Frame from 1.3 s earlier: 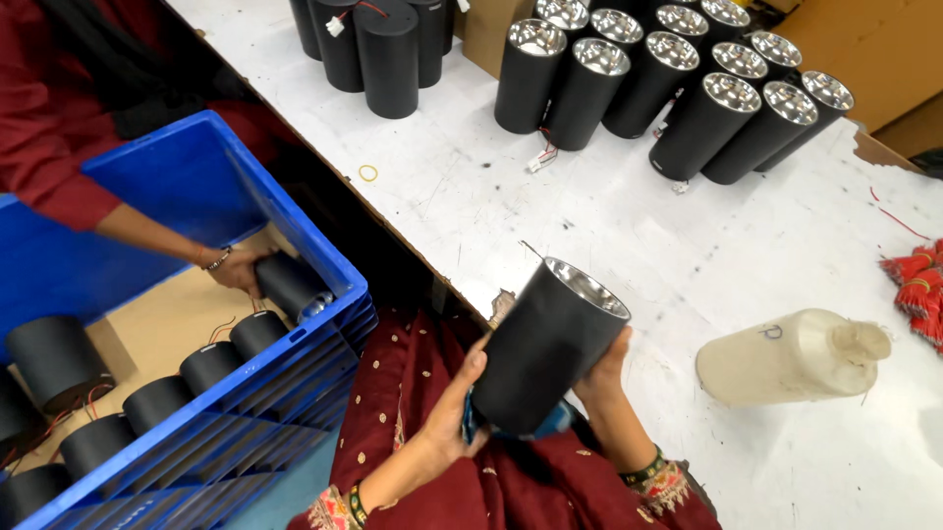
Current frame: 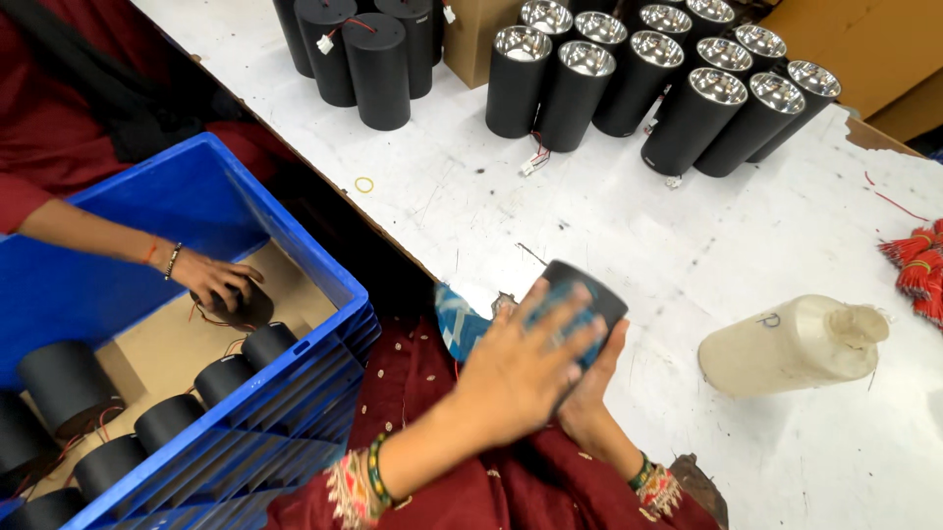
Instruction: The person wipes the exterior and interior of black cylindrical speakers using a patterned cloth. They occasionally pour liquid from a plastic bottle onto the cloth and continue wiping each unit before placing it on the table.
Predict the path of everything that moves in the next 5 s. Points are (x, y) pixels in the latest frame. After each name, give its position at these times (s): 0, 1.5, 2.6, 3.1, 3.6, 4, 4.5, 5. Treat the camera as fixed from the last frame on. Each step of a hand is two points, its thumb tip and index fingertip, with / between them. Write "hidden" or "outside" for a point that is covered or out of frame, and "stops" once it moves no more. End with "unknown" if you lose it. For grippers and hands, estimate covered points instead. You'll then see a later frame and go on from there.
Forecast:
black cylinder with chrome reflector: (572, 327) (541, 353) (625, 253) (625, 125) stops
black cylinder with chrome reflector: (379, 72) (379, 72) (379, 72) (379, 72) (379, 72) (379, 72) (383, 103) (563, 215)
blue patterned cloth: (523, 321) (508, 420) (408, 349) (295, 344) (315, 331) (314, 324) (301, 313) (318, 314)
left hand: (575, 366)/(587, 322) (481, 348)/(512, 359) (369, 325)/(401, 323) (247, 337)/(271, 326) (297, 298)/(282, 301) (315, 310)/(311, 307) (302, 290)/(295, 288) (298, 279)/(304, 288)
right hand: (621, 336)/(570, 306) (611, 365)/(551, 326) (616, 258)/(681, 234) (578, 157)/(612, 144) (370, 96)/(387, 29) (302, 38)/outside (371, 127)/(377, 61) (615, 223)/(593, 219)

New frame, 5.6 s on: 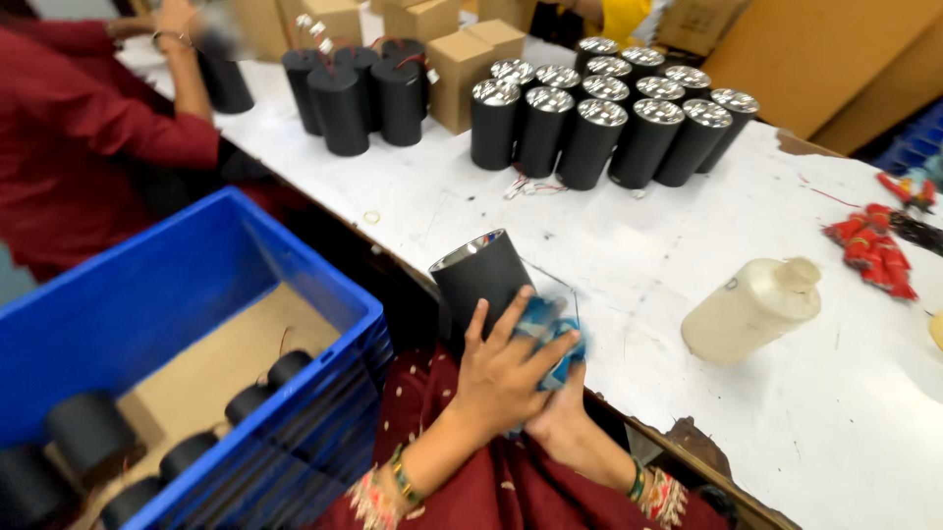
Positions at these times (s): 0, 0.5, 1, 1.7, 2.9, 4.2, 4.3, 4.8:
black cylinder with chrome reflector: (486, 291) (517, 286) (496, 313) (557, 291) (542, 349) (554, 345) (558, 373) (550, 347)
blue patterned cloth: (548, 339) (562, 319) (456, 295) (540, 281) (524, 247) (556, 297) (541, 253) (552, 309)
left hand: (563, 366)/(577, 330) (571, 359)/(588, 319) (440, 284)/(465, 270) (563, 340)/(564, 291) (529, 275)/(530, 244) (576, 351)/(586, 308) (562, 312)/(562, 269) (575, 364)/(585, 317)
right hand: (578, 334)/(537, 311) (602, 327)/(551, 315) (556, 334)/(525, 312) (593, 300)/(542, 301) (596, 305)/(544, 304) (577, 324)/(570, 313) (609, 319)/(552, 318) (589, 316)/(550, 312)

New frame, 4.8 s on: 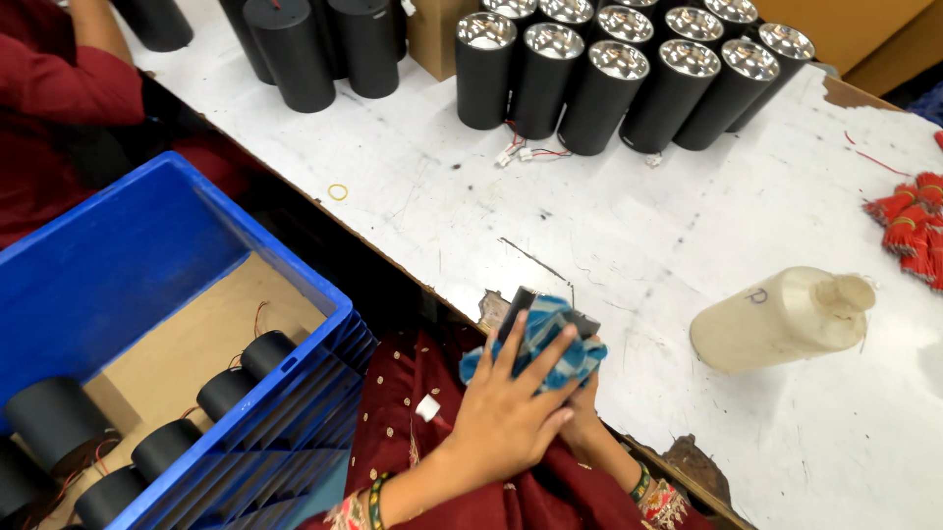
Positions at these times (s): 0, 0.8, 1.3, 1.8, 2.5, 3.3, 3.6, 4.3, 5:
black cylinder with chrome reflector: (542, 353) (588, 355) (581, 340) (557, 366) (554, 386) (574, 328) (570, 333) (546, 330) (568, 314)
blue patterned cloth: (545, 346) (541, 437) (518, 354) (527, 280) (490, 425) (530, 346) (539, 347) (531, 372) (563, 301)
left hand: (568, 413)/(585, 364) (537, 432)/(544, 364) (565, 443)/(546, 348) (530, 317)/(536, 274) (487, 359)/(522, 370) (556, 324)/(555, 303) (556, 343)/(548, 315) (517, 373)/(544, 361) (547, 324)/(561, 310)
right hand: (589, 339)/(544, 323) (662, 333)/(579, 299) (637, 345)/(571, 312) (625, 348)/(565, 317) (568, 412)/(565, 338) (553, 377)/(609, 292) (545, 378)/(606, 292) (535, 365)/(577, 289) (552, 362)/(597, 278)

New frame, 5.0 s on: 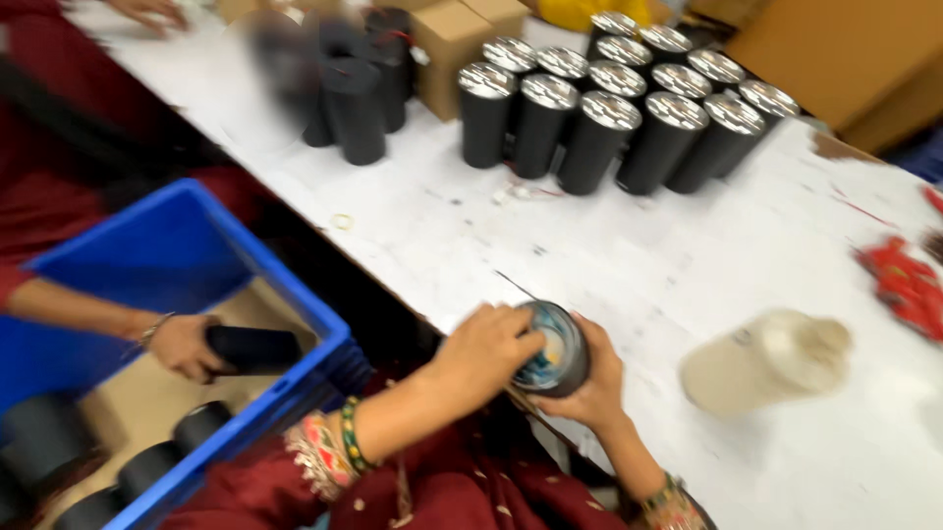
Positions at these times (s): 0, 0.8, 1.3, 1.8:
black cylinder with chrome reflector: (548, 350) (536, 345) (515, 371) (558, 294)
blue patterned cloth: (541, 336) (469, 358) (470, 376) (354, 382)
left hand: (525, 357)/(539, 344) (458, 371)/(488, 373) (489, 346)/(477, 325) (352, 366)/(333, 363)
right hand: (532, 397)/(577, 316) (531, 375)/(560, 309) (506, 405)/(537, 331) (533, 314)/(587, 273)

